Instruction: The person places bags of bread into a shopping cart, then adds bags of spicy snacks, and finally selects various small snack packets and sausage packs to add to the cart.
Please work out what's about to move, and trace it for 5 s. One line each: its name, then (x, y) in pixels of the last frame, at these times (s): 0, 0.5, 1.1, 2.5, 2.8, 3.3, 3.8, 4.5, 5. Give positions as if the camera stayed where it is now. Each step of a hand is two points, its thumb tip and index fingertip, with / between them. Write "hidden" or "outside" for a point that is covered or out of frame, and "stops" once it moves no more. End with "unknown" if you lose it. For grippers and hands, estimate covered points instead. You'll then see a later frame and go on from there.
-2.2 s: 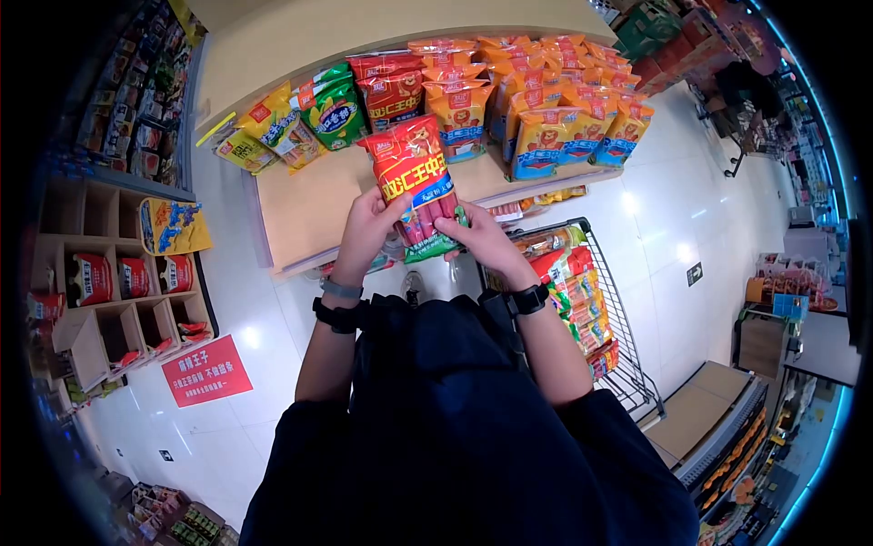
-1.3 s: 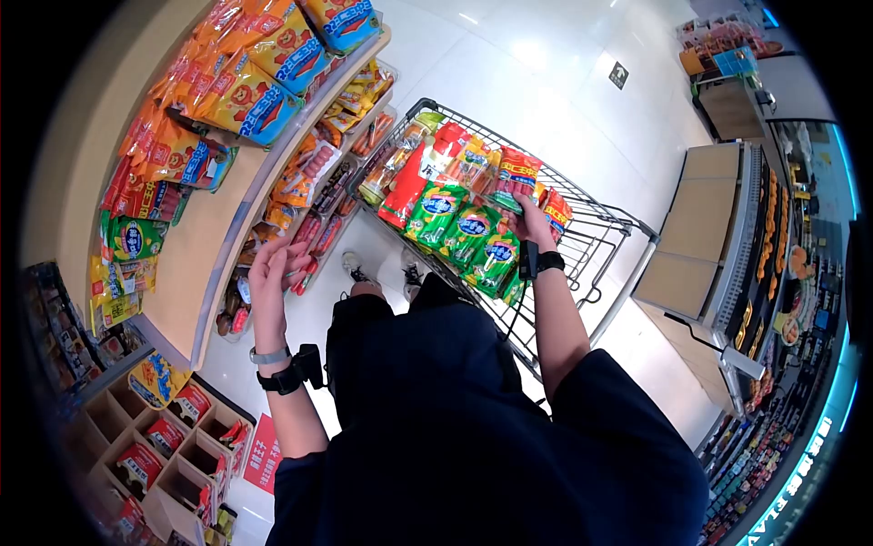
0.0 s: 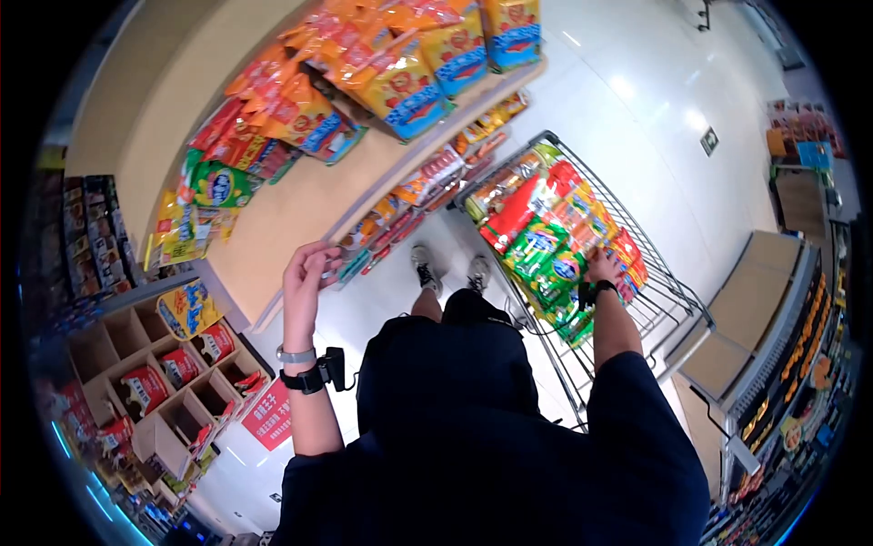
red sausage pack: (259, 153) (250, 153) (246, 177) (600, 240) (599, 238) stops
red sausage pack: hidden hidden hidden (238, 141) (238, 141) (242, 145) (204, 168) (346, 170) (423, 198)
left hand: (319, 251)/(326, 241) (242, 163)/(222, 158) (209, 188)/(206, 172) (351, 245)/(355, 230) (264, 228)/(268, 211) (216, 161)/(203, 157) (151, 198)/(153, 194) (326, 222)/(324, 201) (451, 249)/(435, 220)
right hand: (588, 256)/(596, 242) (512, 185)/(530, 164) (313, 192)/(309, 158) (582, 253)/(595, 242) (582, 250)/(595, 239) (552, 210)/(578, 199) (427, 133)/(432, 109) (360, 209)/(362, 197) (480, 236)/(468, 223)

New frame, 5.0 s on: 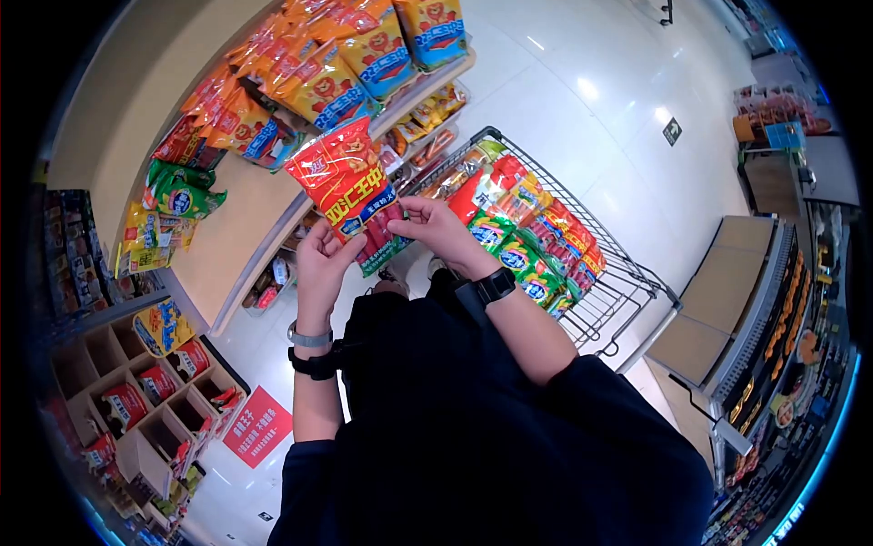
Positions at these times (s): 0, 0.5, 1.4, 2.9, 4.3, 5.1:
red sausage pack: (351, 194) (525, 200) (534, 194) hidden (539, 184) (539, 184)
small orange and blue sausage pack: (255, 132) (255, 132) (255, 132) hidden (586, 270) (591, 290)
left hand: (362, 233)/(349, 209) (352, 266)/(344, 242) (251, 202)/(239, 191) (386, 217)/(387, 178) (328, 166)/(341, 165) (319, 99)/(304, 96)
right hand: (390, 220)/(382, 210) (526, 207)/(523, 211) (512, 209)/(516, 198) (416, 198)/(423, 167) (592, 271)/(589, 271) (588, 285)/(608, 272)

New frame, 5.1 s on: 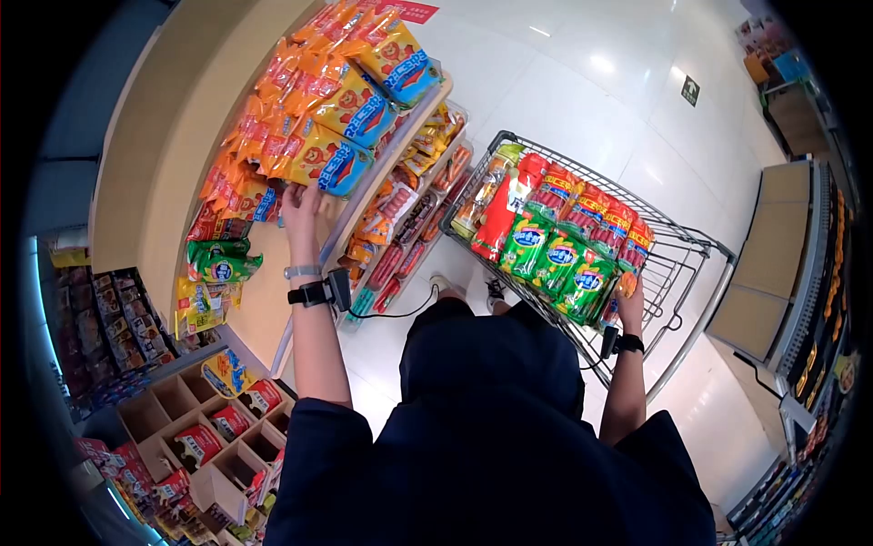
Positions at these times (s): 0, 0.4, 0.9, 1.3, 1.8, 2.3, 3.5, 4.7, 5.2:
small orange and blue sausage pack: (255, 199) (255, 199) (246, 221) (236, 233) (413, 222) (592, 276) hidden (596, 279) (596, 279)
small orange and blue sausage pack: hidden hidden hidden hidden (254, 201) (254, 201) (255, 230) (570, 254) (566, 254)
left hand: (311, 179)/(301, 175) (326, 183)/(315, 189) (239, 224)/(220, 233) (244, 241)/(235, 239) (365, 248)/(363, 216) (320, 246)/(329, 253) (242, 447)/(249, 432) (296, 166)/(281, 168) (268, 166)/(259, 171)
right hand: (618, 287)/(637, 268) (596, 229)/(618, 203) (468, 213)/(474, 175) (342, 244)/(342, 203) (426, 233)/(426, 215) (595, 281)/(609, 273) (242, 248)/(240, 224) (571, 257)/(581, 249) (581, 258)/(589, 248)

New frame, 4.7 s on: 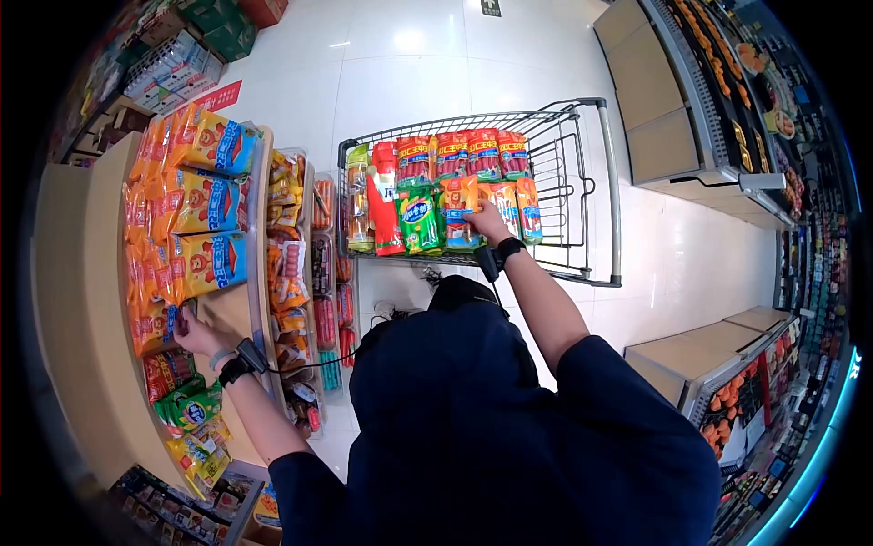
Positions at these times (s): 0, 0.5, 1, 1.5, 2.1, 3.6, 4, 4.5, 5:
small orange and blue sausage pack: (160, 328) (164, 330) (191, 365) (416, 215) (423, 221) hidden hidden hidden (427, 191)
large orange and blue lion snack bag: (210, 262) (210, 262) (210, 262) (210, 262) (210, 262) (192, 346) (237, 308) (349, 184) (513, 144)
left hand: (191, 298)/(181, 309) (168, 313)/(166, 323) (180, 359)/(169, 364) (421, 217)/(400, 198) (417, 243)/(407, 216) (230, 378)/(205, 363) (261, 322)/(247, 299) (339, 212)/(343, 201) (315, 227)/(320, 220)
right hand: (460, 214)/(466, 201) (469, 208)/(472, 195) (487, 176)/(485, 168) (536, 186)/(534, 180) (523, 185)/(520, 180) (201, 346)/(188, 323) (251, 299)/(254, 277) (385, 204)/(380, 186) (519, 160)/(530, 151)

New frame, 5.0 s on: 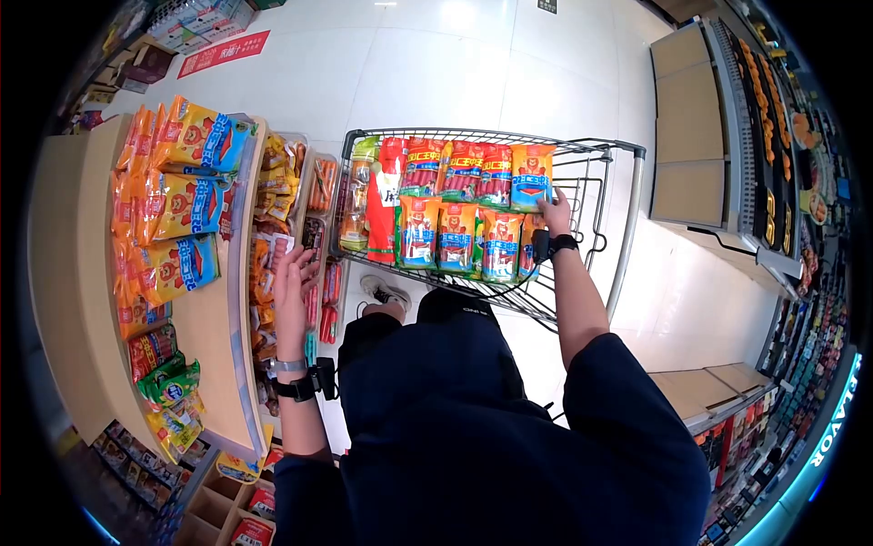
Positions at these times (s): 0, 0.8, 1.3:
large orange and blue lion snack bag: (532, 177) (473, 245) (473, 245)
large orange and blue lion snack bag: (180, 268) (182, 273) (190, 306)
left hand: (293, 260)/(301, 245) (185, 405)/(182, 388) (187, 405)/(182, 389)
right hand: (536, 192)/(551, 183) (176, 314)/(160, 279) (175, 362)/(160, 336)

